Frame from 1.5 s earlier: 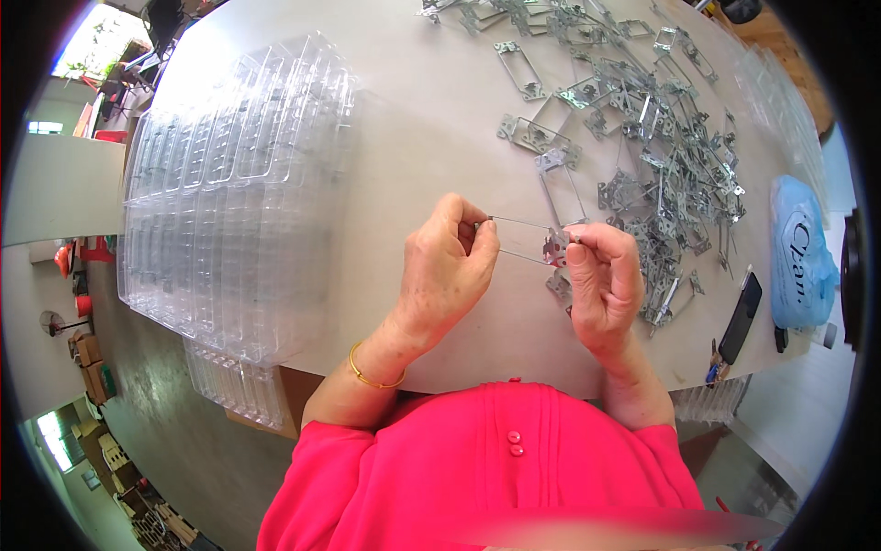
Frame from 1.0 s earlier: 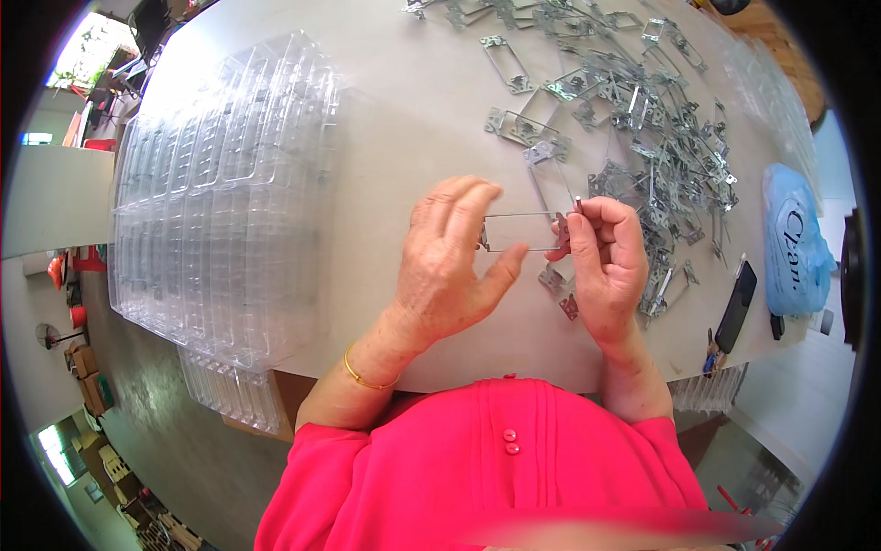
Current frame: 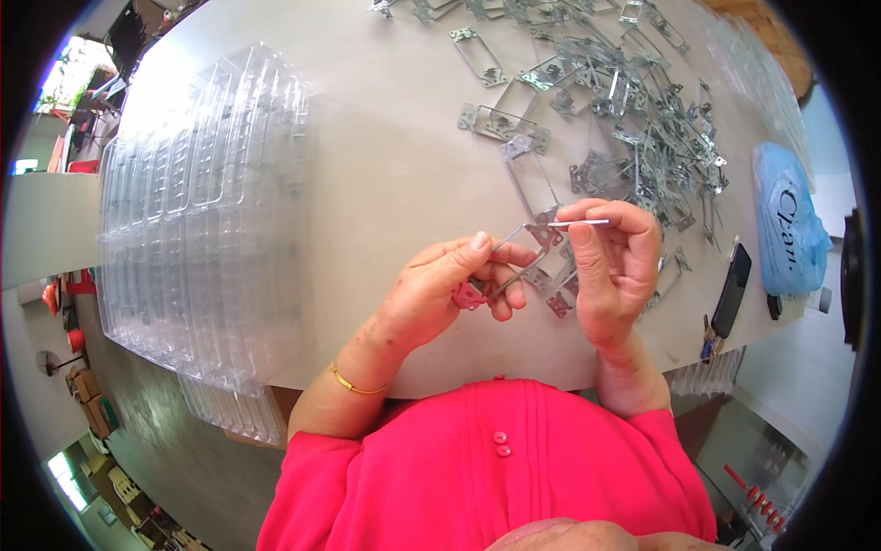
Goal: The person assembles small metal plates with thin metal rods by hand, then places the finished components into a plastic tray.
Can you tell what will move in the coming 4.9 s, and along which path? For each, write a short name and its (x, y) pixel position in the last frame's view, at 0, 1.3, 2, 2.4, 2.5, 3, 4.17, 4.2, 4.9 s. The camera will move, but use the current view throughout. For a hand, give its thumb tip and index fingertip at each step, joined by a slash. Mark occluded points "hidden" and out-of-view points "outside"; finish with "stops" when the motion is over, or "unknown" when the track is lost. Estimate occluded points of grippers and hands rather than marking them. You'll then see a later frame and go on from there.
rectangular metal bracket: (507, 260) (504, 269) (497, 266) (491, 252) (491, 250) (497, 255) (503, 272) (502, 272) (496, 282)
thin metal rod tool: (578, 223) (557, 224) (555, 226) (574, 215) (577, 216) (570, 228) (564, 245) stops
left hand: (481, 231)/(531, 259) (480, 238)/(530, 265) (467, 233)/(530, 269) (459, 226)/(524, 247) (459, 224)/(522, 241) (468, 237)/(522, 242) (473, 259)/(524, 257) (469, 259)/(522, 258) (456, 268)/(515, 274)
right hand: (575, 233)/(595, 214) (559, 234)/(562, 215) (548, 225)/(538, 205) (562, 219)/(558, 205) (568, 223)/(569, 207) (561, 234)/(580, 221) (549, 249)/(566, 234) (549, 249)/(565, 233) (543, 237)/(537, 228)

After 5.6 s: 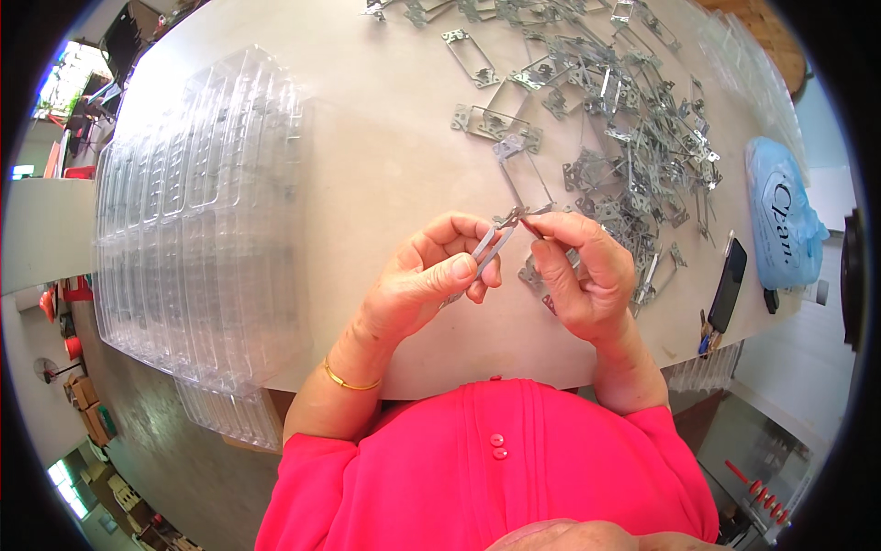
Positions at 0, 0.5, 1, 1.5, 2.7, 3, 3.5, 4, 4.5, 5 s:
rectangular metal bracket: (487, 251) (498, 256) (483, 245) (493, 273) (477, 252) (488, 261) (498, 270) (493, 307) (490, 271) (494, 279)
thin metal rod tool: (537, 233) (529, 230) (532, 236) (535, 228) (526, 223) (526, 224) (536, 242) (560, 228) (559, 232) (540, 245)
left hand: (463, 256)/(496, 233) (500, 281)/(503, 237) (473, 254)/(491, 229) (448, 229)/(509, 246) (457, 238)/(502, 244) (489, 270)/(500, 249) (501, 284)/(503, 264) (491, 309)/(519, 310) (470, 251)/(514, 272) (484, 266)/(517, 272)
right hand: (539, 241)/(537, 222) (541, 251)/(543, 245) (545, 253)/(545, 249) (542, 241)/(547, 230) (539, 241)/(536, 234) (538, 241)/(537, 235) (548, 226)/(529, 242) (562, 213)/(556, 228) (562, 242)/(578, 223) (538, 253)/(555, 240)

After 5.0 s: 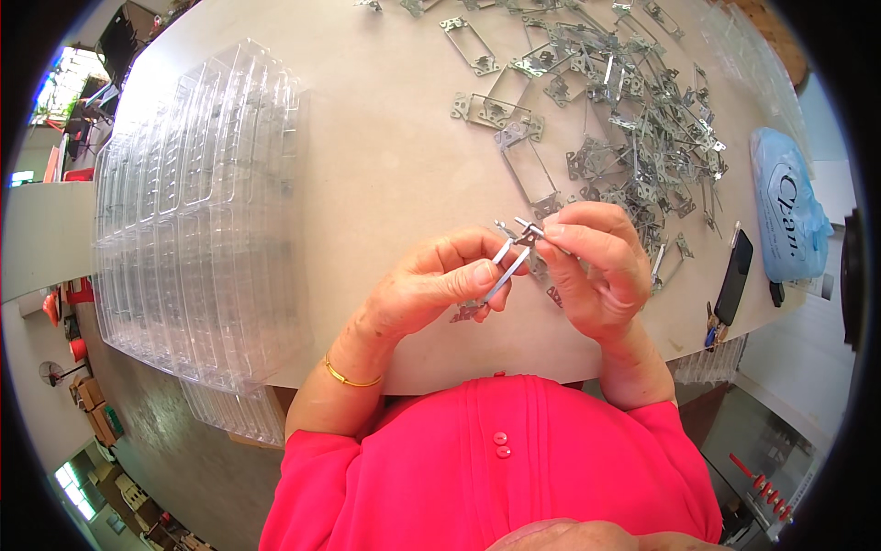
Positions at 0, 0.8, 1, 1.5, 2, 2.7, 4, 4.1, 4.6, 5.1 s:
rectangular metal bracket: (497, 271) (496, 296) (494, 300) (492, 307) (473, 245) (490, 245) (459, 224) (459, 224) (446, 221) (432, 244)
thin metal rod tool: (544, 236) (548, 260) (549, 268) (536, 255) (543, 222) (524, 228) (541, 209) (544, 205) (541, 211) (528, 220)
left hand: (486, 258)/(521, 264) (480, 276)/(520, 305) (480, 281)/(517, 311) (466, 284)/(515, 316) (449, 211)/(503, 252) (489, 244)/(505, 249) (418, 223)/(434, 183) (411, 215)/(418, 178) (456, 256)/(454, 247) (429, 279)/(423, 278)
right hand: (542, 244)/(560, 231) (559, 252)/(561, 239) (547, 263)/(558, 241) (542, 245)/(534, 242) (550, 229)/(549, 214) (538, 242)/(538, 238) (555, 223)/(557, 229) (557, 223)/(559, 228) (554, 228)/(557, 231) (540, 229)/(544, 237)

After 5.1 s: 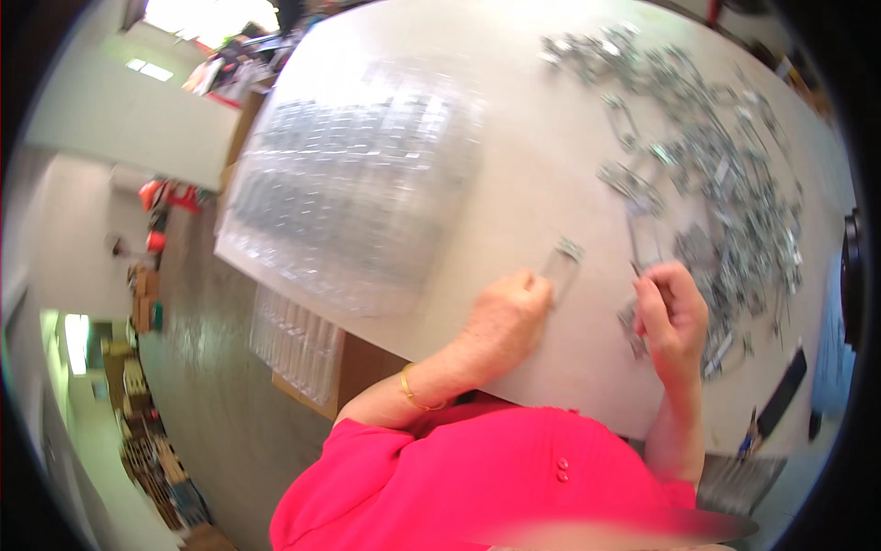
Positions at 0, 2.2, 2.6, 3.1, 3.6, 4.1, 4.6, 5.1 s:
rectangular metal bracket: (556, 273) (320, 113) (321, 115) (308, 121) (308, 121) hidden hidden hidden
thin metal rod tool: (637, 273) (506, 333) (505, 333) (504, 332) (508, 326) (497, 348) (503, 376) (504, 373)
rectangular metal bracket: (644, 237) (644, 237) (644, 237) (644, 237) (644, 237) (644, 237) (644, 237) (617, 224)
left hand: (543, 301)/(539, 298) (331, 126)/(327, 127) (330, 130)/(327, 130) (297, 118)/(299, 119) (260, 129)/(265, 126) (502, 320)/(513, 312) (630, 228)/(647, 219) (603, 228)/(609, 231)
right hand: (644, 283)/(646, 290) (504, 335)/(506, 330) (505, 336)/(506, 330) (504, 335)/(505, 329) (510, 331)/(509, 324) (507, 357)/(502, 344) (515, 386)/(510, 375) (514, 387)/(511, 377)

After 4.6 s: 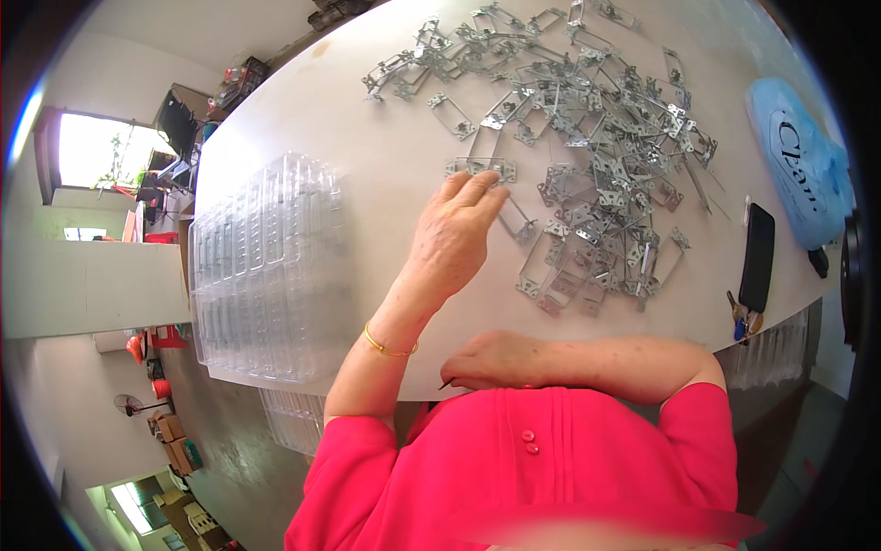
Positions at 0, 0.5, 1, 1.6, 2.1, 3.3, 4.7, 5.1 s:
thin metal rod tool: (447, 383) (447, 380) (462, 337) (484, 226) (471, 270) (491, 243) (488, 254) (491, 261)
rectangular metal bracket: (512, 216) (473, 212) (429, 241) (441, 231) (449, 242) (472, 278) (473, 284) (474, 290)
left hand: (485, 210)/(496, 193) (464, 223)/(469, 223) (413, 241)/(421, 239) (422, 248)/(435, 235) (425, 241)/(454, 228) (462, 266)/(482, 275) (465, 273)/(482, 281) (466, 278)/(482, 286)
right hand: (462, 386)/(453, 379) (462, 388)/(453, 380) (470, 346)/(466, 335) (484, 238)/(487, 229) (474, 279)/(477, 269) (494, 252)/(495, 239) (486, 261)/(482, 248) (491, 269)/(483, 257)

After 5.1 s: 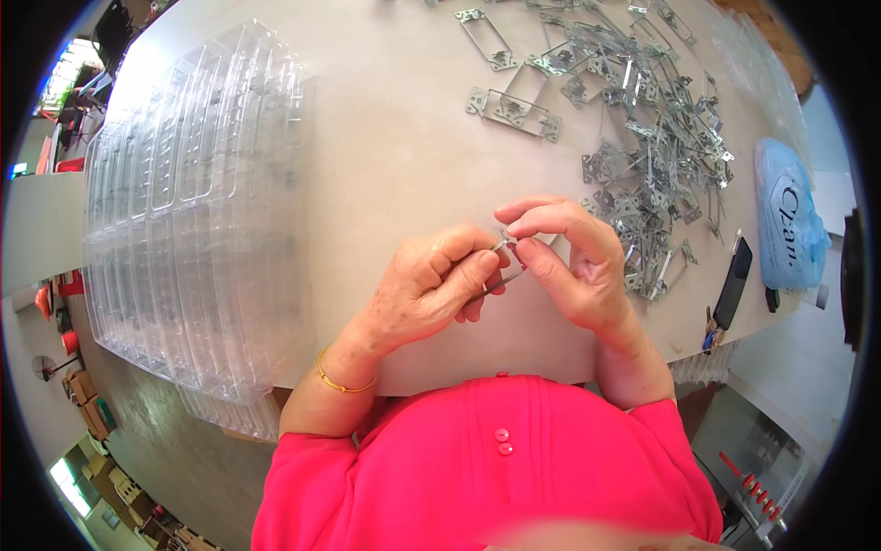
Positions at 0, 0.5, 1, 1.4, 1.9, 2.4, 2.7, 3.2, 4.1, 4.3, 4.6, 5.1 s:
thin metal rod tool: (531, 238) (534, 232) (566, 210) (545, 227) (537, 236) (536, 232) (563, 210) (536, 227) (532, 248) (531, 261) (529, 234) (536, 224)
rectangular metal bracket: (496, 269) (486, 271) (478, 255) (475, 250) (478, 256) (473, 256) (475, 249) (477, 249) (484, 255) (482, 256) (488, 267) (483, 261)
left hand: (490, 253)/(502, 264) (477, 240)/(497, 263) (464, 225)/(485, 248) (464, 222)/(483, 242) (467, 229)/(487, 246) (455, 226)/(481, 248) (462, 221)/(482, 239) (473, 225)/(487, 242) (480, 234)/(493, 247) (480, 234)/(490, 248) (491, 245)/(500, 260) (452, 222)/(488, 219)
right hand: (527, 247)/(522, 230) (530, 234)/(523, 218) (551, 214)/(558, 202) (537, 233)/(553, 221) (525, 241)/(538, 230) (524, 233)/(526, 219) (547, 219)/(559, 205) (533, 236)/(549, 226) (514, 246)/(540, 247) (521, 260)/(547, 260) (529, 241)/(542, 230) (532, 240)/(551, 224)

